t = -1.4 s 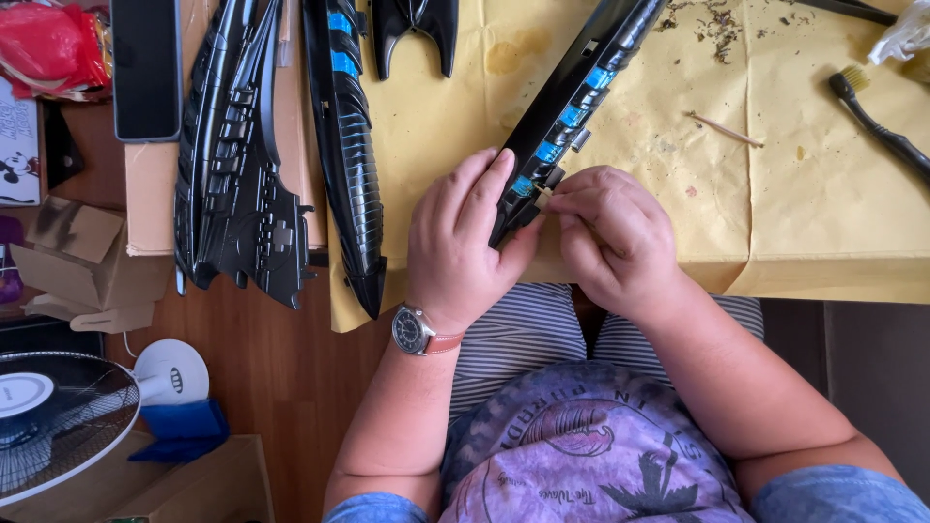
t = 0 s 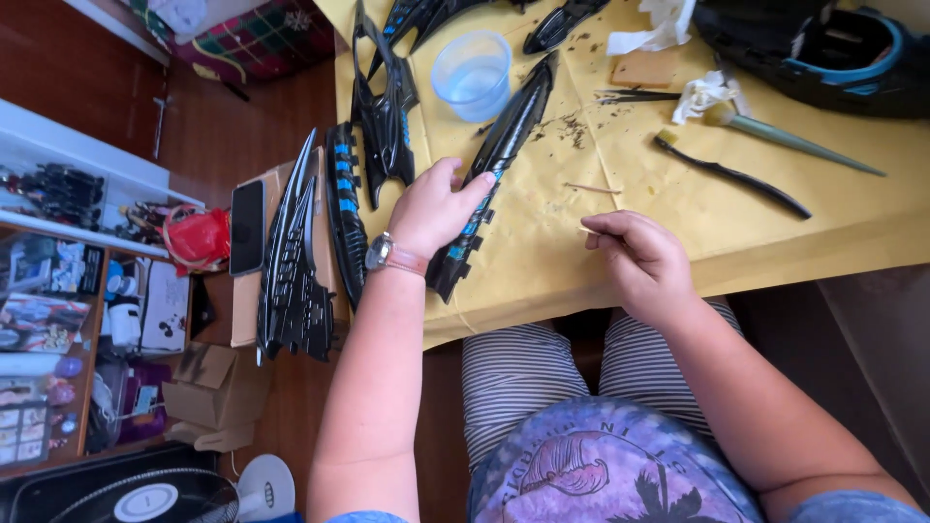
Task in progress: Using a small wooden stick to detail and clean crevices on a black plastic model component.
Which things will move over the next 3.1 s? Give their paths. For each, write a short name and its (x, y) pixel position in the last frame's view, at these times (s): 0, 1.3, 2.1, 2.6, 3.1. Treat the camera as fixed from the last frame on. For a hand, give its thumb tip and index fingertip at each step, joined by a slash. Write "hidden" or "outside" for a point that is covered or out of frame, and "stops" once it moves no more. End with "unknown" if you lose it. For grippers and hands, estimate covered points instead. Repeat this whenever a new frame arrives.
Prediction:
long black plastic model part with blue patches: (493, 163) (414, 168) hidden hidden (455, 194)
small wooden stick: (590, 230) (538, 231) (496, 208) stops
left hand: (494, 177)/(460, 166) (417, 147)/(412, 140) unknown
right hand: (607, 235)/(589, 228) (545, 227)/(548, 229) (497, 196)/(508, 201) (499, 197)/(511, 203) (503, 198)/(515, 201)

